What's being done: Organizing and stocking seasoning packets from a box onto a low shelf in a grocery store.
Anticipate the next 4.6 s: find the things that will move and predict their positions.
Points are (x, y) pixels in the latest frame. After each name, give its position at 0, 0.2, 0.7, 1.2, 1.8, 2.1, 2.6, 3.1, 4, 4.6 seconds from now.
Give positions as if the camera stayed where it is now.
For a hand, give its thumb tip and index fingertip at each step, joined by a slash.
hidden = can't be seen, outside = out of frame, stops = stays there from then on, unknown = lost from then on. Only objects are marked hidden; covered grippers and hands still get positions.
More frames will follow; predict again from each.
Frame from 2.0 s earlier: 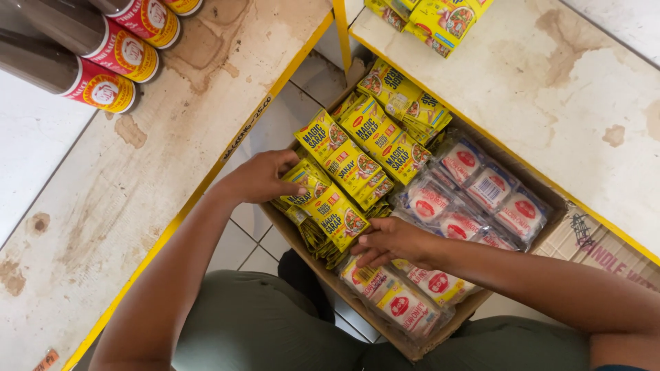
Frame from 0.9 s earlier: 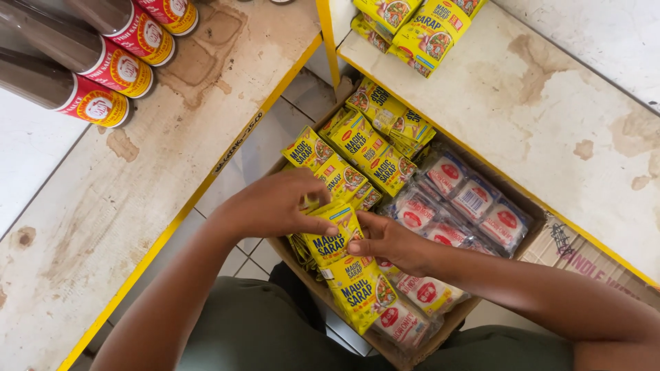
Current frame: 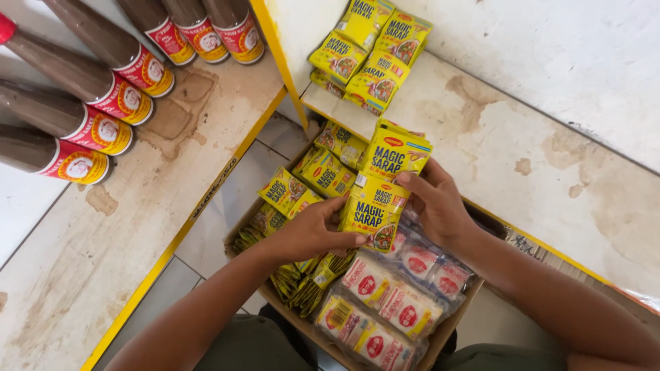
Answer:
yellow Magic Sarap packet bundle: (384, 188) (408, 161) (437, 92) (428, 88) (429, 84) (424, 97) stops
yellow Magic Sarap packet bundle: (292, 196) (292, 196) (292, 196) (292, 196) (292, 196) (292, 196) (292, 196) (301, 215) (318, 218) (330, 237)
left hand: (364, 242)/(367, 209) (383, 205)/(383, 185) (410, 132)/(407, 127) (404, 127)/(402, 123) (393, 129)/(390, 125) (347, 149)/(345, 142) (278, 209)/(277, 206) (303, 222)/(309, 227) (323, 220)/(321, 206) (326, 192)/(324, 187)
right hand: (402, 177)/(397, 158) (432, 143)/(428, 131) (455, 78)/(449, 80) (442, 74)/(440, 83) (447, 84)/(447, 86) (464, 107)/(468, 93) (363, 212)/(354, 201) (331, 219)/(326, 212) (329, 239)/(328, 233) (336, 261)/(329, 252)

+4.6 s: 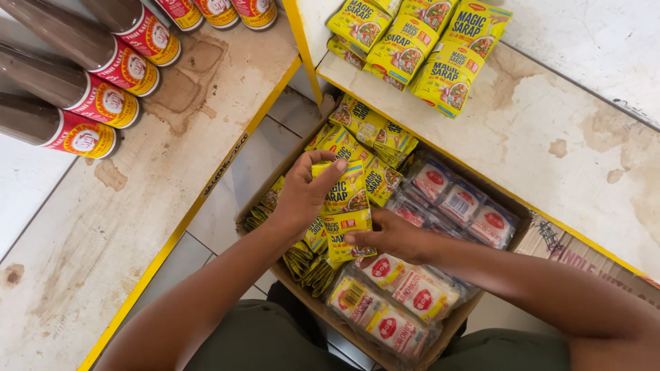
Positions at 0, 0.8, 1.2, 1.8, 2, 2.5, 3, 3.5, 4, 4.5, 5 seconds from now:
yellow Magic Sarap packet bundle: (345, 211) (400, 181) (456, 169) (513, 89) (510, 73) (497, 68) (491, 70) (493, 66) stops
yellow Magic Sarap packet bundle: (297, 218) (297, 218) (297, 218) (297, 218) (297, 218) (297, 218) (297, 218) (297, 218) (297, 218) (261, 209) (258, 219)
left hand: (341, 164)/(338, 159) (383, 177)/(382, 167) (431, 213)/(418, 198) (488, 134)/(452, 128) (480, 127)/(448, 121) (473, 139)/(435, 121) (469, 145)/(439, 120) (421, 141)/(408, 120) (304, 179)/(307, 179) (260, 208)/(270, 199) (263, 179)/(269, 174)
right hand: (348, 237)/(341, 227) (401, 194)/(388, 182) (485, 142)/(470, 114) (559, 57)/(549, 55) (547, 47)/(541, 46) (525, 45)/(521, 52) (522, 42)/(529, 46) (534, 52)/(553, 45) (396, 169)/(386, 163) (268, 250)/(267, 226) (241, 257)/(245, 219)

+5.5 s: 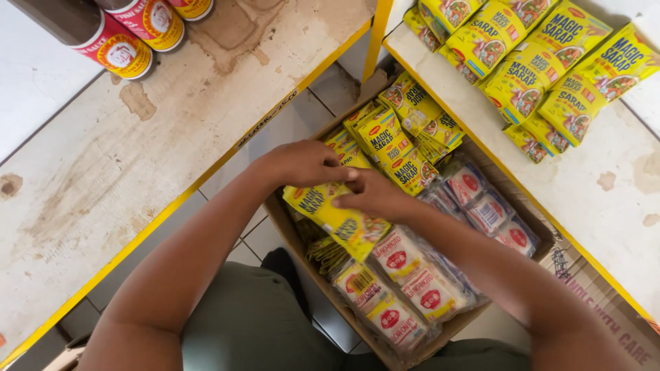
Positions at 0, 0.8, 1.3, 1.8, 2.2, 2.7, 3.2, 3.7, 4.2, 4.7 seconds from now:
yellow Magic Sarap packet bundle: (336, 211) (477, 221) (614, 184) outside outside (656, 127) (642, 134) stops
left hand: (352, 177)/(333, 179) (437, 197)/(432, 190) (545, 236)/(542, 184) (645, 174)/(643, 139) (606, 175)/(636, 144) (608, 169)/(633, 151) (598, 158)/(613, 138) (346, 193)/(347, 191) (360, 167)/(355, 152) (388, 157)/(390, 150)
right hand: (336, 203)/(342, 193) (477, 209)/(454, 189) (607, 187)/(597, 159) outside outside outside outside (486, 191)/(473, 170) (431, 189)/(432, 162) (414, 199)/(432, 152)

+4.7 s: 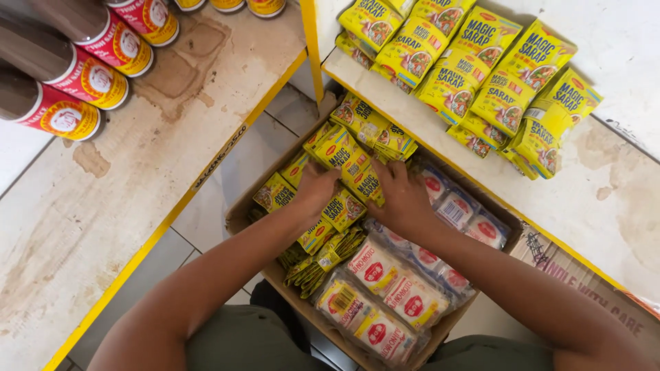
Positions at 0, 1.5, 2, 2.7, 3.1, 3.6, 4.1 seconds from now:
yellow Magic Sarap packet bundle: (353, 165) (426, 193) (514, 186) (629, 152) (613, 147) (606, 145) (599, 143)
left hand: (341, 169)/(344, 162) (413, 217)/(405, 180) (471, 255)/(468, 192) (599, 192)/(580, 170) (585, 188)/(572, 168) (569, 183)/(552, 167) (556, 180)/(535, 164)
right hand: (370, 205)/(376, 158) (439, 173)/(436, 143) (545, 164)/(544, 135) outside (644, 118)/(635, 115) (633, 115)/(630, 112) (628, 112)/(647, 111)

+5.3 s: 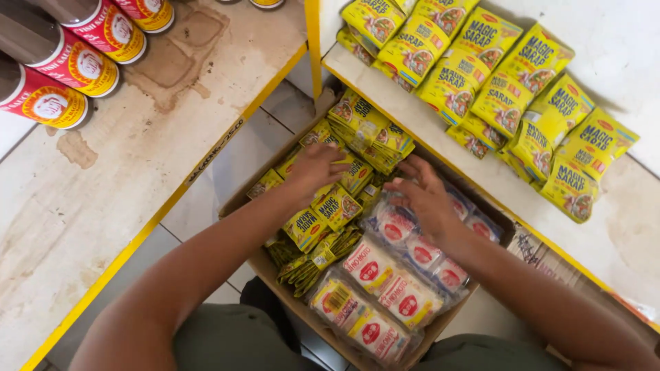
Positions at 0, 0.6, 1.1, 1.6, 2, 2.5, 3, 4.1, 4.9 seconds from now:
yellow Magic Sarap packet bundle: (588, 163) (588, 163) (588, 163) (588, 163) (588, 163) (588, 163) (597, 152) (588, 152) (584, 155)
yellow Magic Sarap packet bundle: (371, 127) (375, 122) (361, 206) (389, 259) (415, 224) (517, 230) outside (631, 171) (634, 161)
left hand: (336, 147)/(338, 147) (369, 128)/(367, 127) (354, 195)/(360, 179) (382, 238)/(394, 197) (386, 166)/(403, 183) (496, 156)/(501, 155) (576, 202)/(568, 214) (564, 197)/(568, 206) (506, 186)/(508, 187)
right hand: (397, 181)/(401, 158) (399, 186)/(410, 148) (418, 192)/(412, 182) (405, 256)/(388, 208) (441, 226)/(418, 210) (548, 227)/(522, 187) outside outside/(655, 166) outside

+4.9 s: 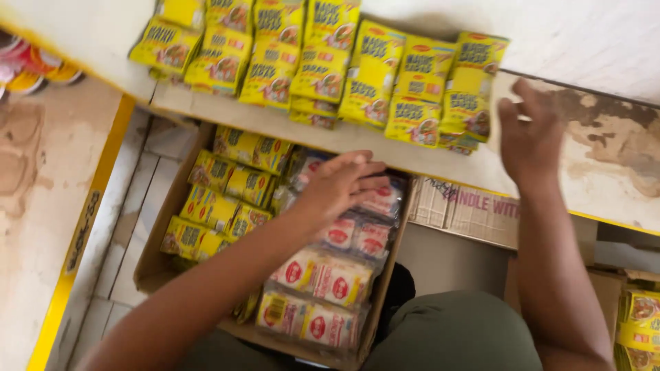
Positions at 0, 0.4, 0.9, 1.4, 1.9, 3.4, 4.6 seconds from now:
yellow Magic Sarap packet bundle: (196, 242) (196, 242) (196, 242) (193, 251) (171, 269) outside outside
left hand: (358, 160)/(371, 157) (185, 223)/(202, 210) (181, 262)/(187, 259) (196, 246)/(205, 247) (173, 262)/(167, 252) (65, 67)/(47, 40) (127, 64)/(55, 16)
right hand: (508, 104)/(513, 87) (314, 219)/(299, 197) (208, 240)/(200, 222) (204, 255)/(187, 244) (184, 270)/(158, 247) outside (142, 31)/(124, 20)

